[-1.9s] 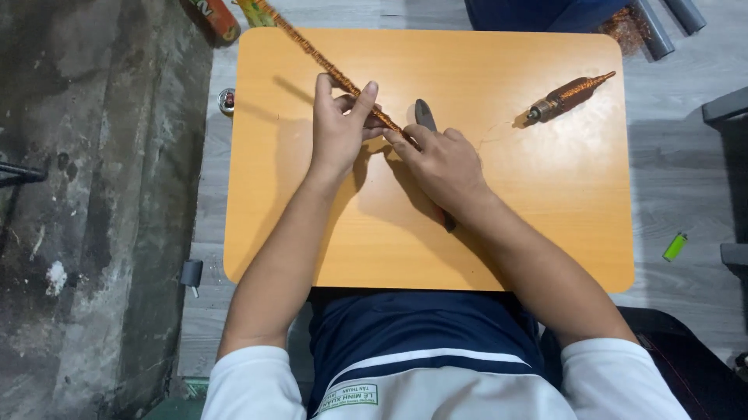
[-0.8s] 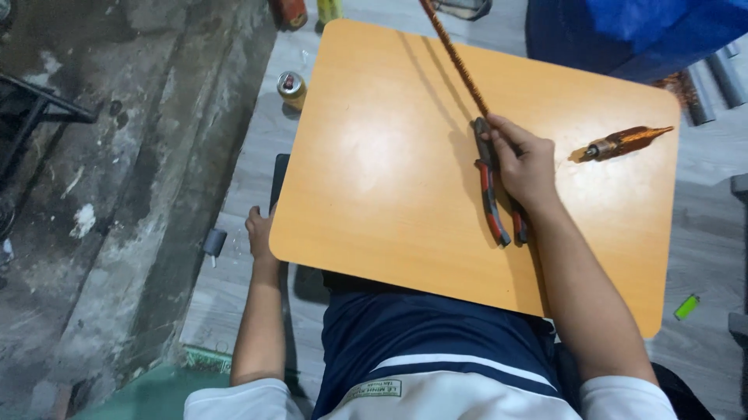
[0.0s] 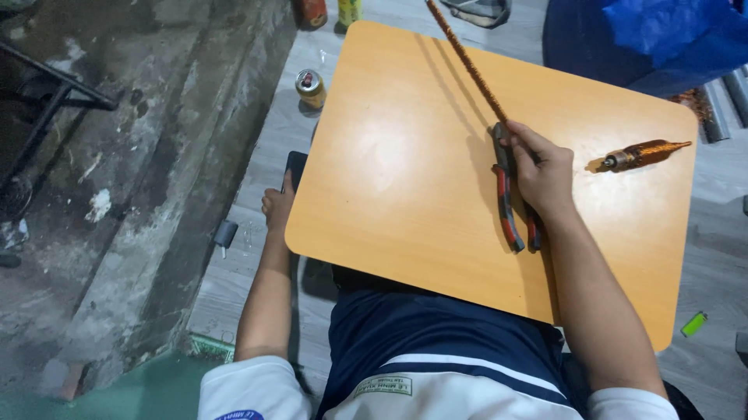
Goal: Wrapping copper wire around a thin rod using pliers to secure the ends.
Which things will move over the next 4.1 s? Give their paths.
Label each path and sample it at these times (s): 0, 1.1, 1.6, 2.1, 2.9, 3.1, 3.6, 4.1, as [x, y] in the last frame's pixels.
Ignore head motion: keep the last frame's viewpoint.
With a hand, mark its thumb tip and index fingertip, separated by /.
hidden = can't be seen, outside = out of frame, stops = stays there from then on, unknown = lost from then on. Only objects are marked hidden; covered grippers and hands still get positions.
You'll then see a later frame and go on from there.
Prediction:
thin rod wrapped in copper wire: [477, 77] [481, 81] [485, 86] [485, 89] [506, 83] [501, 108] [503, 128] [502, 136]
black smartphone: [294, 177] [271, 149] [252, 130] [255, 135] [299, 149] [306, 164] hidden hidden
left hand: [294, 164]/[283, 185] [306, 182]/[251, 149] [296, 166]/[235, 140] [299, 169]/[244, 142] [321, 185]/[296, 148] [312, 176]/[287, 145] [266, 171]/[249, 162] [485, 179]/[486, 152]
right hand: [515, 142]/[508, 123] [522, 140]/[515, 121] [523, 139]/[515, 121] [522, 140]/[513, 122] [533, 136]/[527, 116] [532, 154]/[523, 136] [551, 170]/[545, 149] [561, 175]/[550, 162]

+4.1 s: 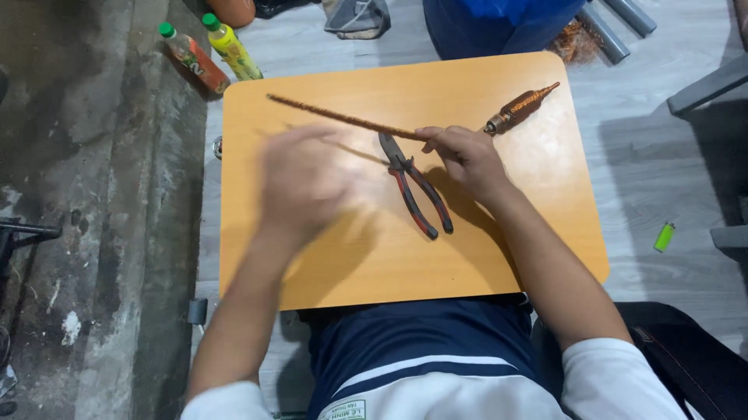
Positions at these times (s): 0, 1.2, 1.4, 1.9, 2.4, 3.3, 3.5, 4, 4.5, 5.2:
thin rod wrapped in copper wire: [367, 125] [332, 154] [334, 144] [367, 164] [351, 182] [364, 179] [358, 182] [356, 182] [365, 178] [370, 187]
left hand: [362, 172]/[344, 150] [369, 101]/[358, 95] [366, 94]/[360, 87] [367, 94]/[394, 95] [359, 98]/[370, 97] [362, 100]/[376, 107] [352, 100]/[380, 105] [358, 98]/[380, 100] [357, 98]/[371, 109] [364, 101]/[383, 101]
right hand: [437, 138]/[419, 131] [440, 120]/[436, 101] [428, 128]/[424, 126] [428, 130]/[419, 134] [425, 140]/[415, 136] [418, 144]/[409, 140] [422, 141]/[412, 134] [419, 145]/[408, 138] [421, 142]/[407, 135] [419, 147]/[412, 143]

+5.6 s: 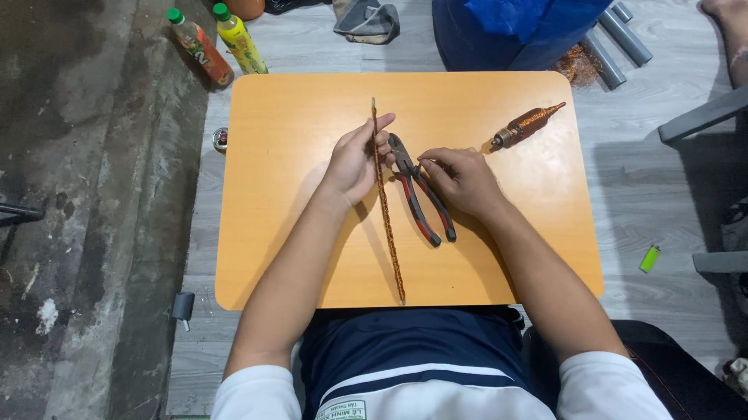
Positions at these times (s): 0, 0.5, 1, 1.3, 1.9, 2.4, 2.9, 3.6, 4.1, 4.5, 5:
thin rod wrapped in copper wire: [383, 202] [388, 197] [391, 199] [389, 198] [393, 199] [413, 185] [396, 196] [409, 188] [408, 197] [375, 200] [386, 191]

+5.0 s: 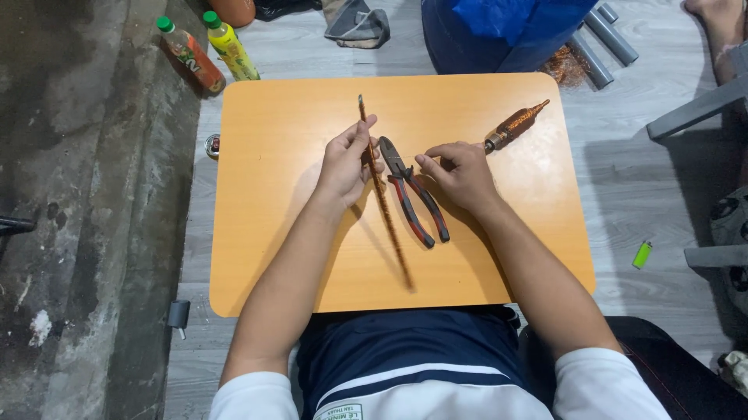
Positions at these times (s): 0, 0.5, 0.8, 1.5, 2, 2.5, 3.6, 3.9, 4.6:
thin rod wrapped in copper wire: [381, 194] [378, 192] [367, 195] [364, 198] [374, 200] [430, 171] [378, 139] [396, 160] [376, 123]
left hand: [363, 121]/[374, 119] [353, 115]/[376, 110] [377, 124]/[378, 120] [375, 129]/[373, 129] [368, 120]/[378, 119] [353, 117]/[360, 119] [298, 107]/[308, 95] [317, 110]/[328, 110] [321, 107]/[313, 97]
right hand: [419, 158]/[425, 161] [423, 154]/[428, 158] [423, 156]/[427, 160] [422, 156]/[427, 160] [423, 155]/[427, 158] [432, 150]/[425, 144] [436, 142]/[437, 138] [442, 138]/[436, 134] [433, 150]/[424, 146]

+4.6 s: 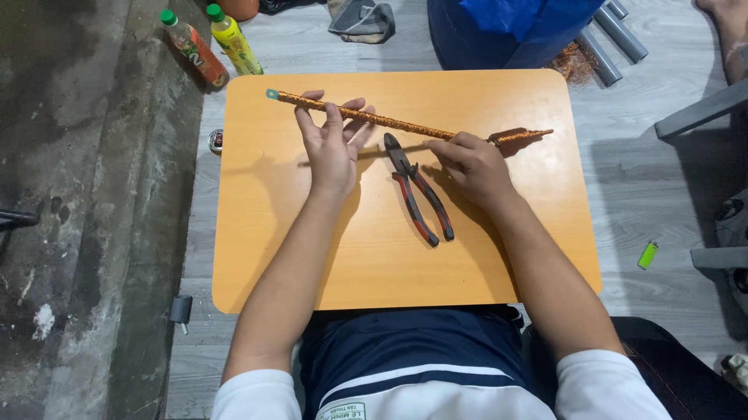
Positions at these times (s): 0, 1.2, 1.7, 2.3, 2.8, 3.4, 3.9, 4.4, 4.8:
thin rod wrapped in copper wire: [380, 120] [347, 126] [352, 143] [359, 142] [408, 131] [410, 185] [386, 169] [372, 167] [374, 167]
copper wire spool with metal end: [511, 141] [511, 141] [511, 141] [511, 141] [511, 141] [511, 141] [511, 141] [481, 128] [495, 156]
left hand: [325, 103]/[317, 93] [316, 102]/[307, 79] [320, 105]/[348, 92] [306, 107]/[330, 85] [386, 130]/[411, 163] [421, 193]/[424, 197] [389, 140]/[399, 157] [373, 129]/[386, 145] [388, 144]/[383, 146]
right hand: [438, 148]/[428, 144] [435, 151]/[432, 147] [439, 155]/[420, 152] [427, 170]/[424, 159] [482, 123]/[474, 142] [452, 143]/[454, 157] [438, 155]/[436, 149] [437, 163]/[447, 165] [438, 165]/[437, 159]

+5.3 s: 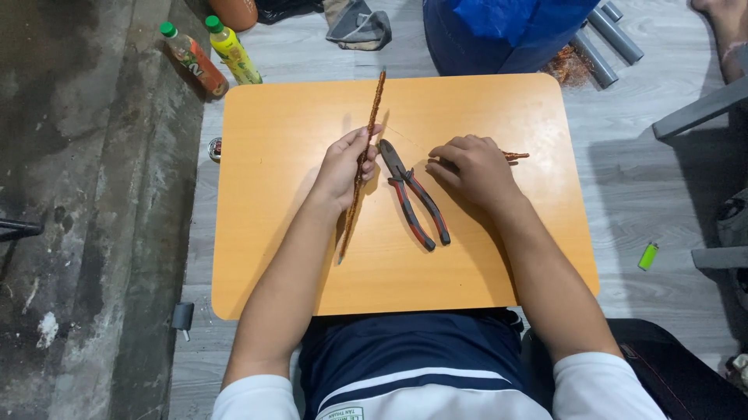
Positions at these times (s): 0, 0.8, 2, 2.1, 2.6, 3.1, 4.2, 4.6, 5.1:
thin rod wrapped in copper wire: [362, 165] [365, 171] [357, 153] [356, 152] [367, 147] [331, 157] [326, 150] [326, 157] [307, 145]
copper wire spool with metal end: [486, 157] [456, 158] [440, 153] [439, 156] [451, 145] [471, 152] [465, 155] [502, 138] [502, 146]
left hand: [364, 129]/[378, 128] [365, 127]/[369, 120] [372, 134]/[369, 134] [369, 135]/[366, 133] [381, 136]/[375, 135] [332, 111]/[327, 112] [313, 106]/[311, 108] [314, 110]/[311, 112] [285, 101]/[282, 105]
right hand: [430, 166]/[432, 155] [434, 167]/[436, 148] [418, 181]/[425, 158] [423, 180]/[429, 155] [441, 152]/[452, 132] [476, 120]/[476, 166] [458, 145]/[455, 142] [513, 109]/[493, 115] [512, 125]/[506, 125]

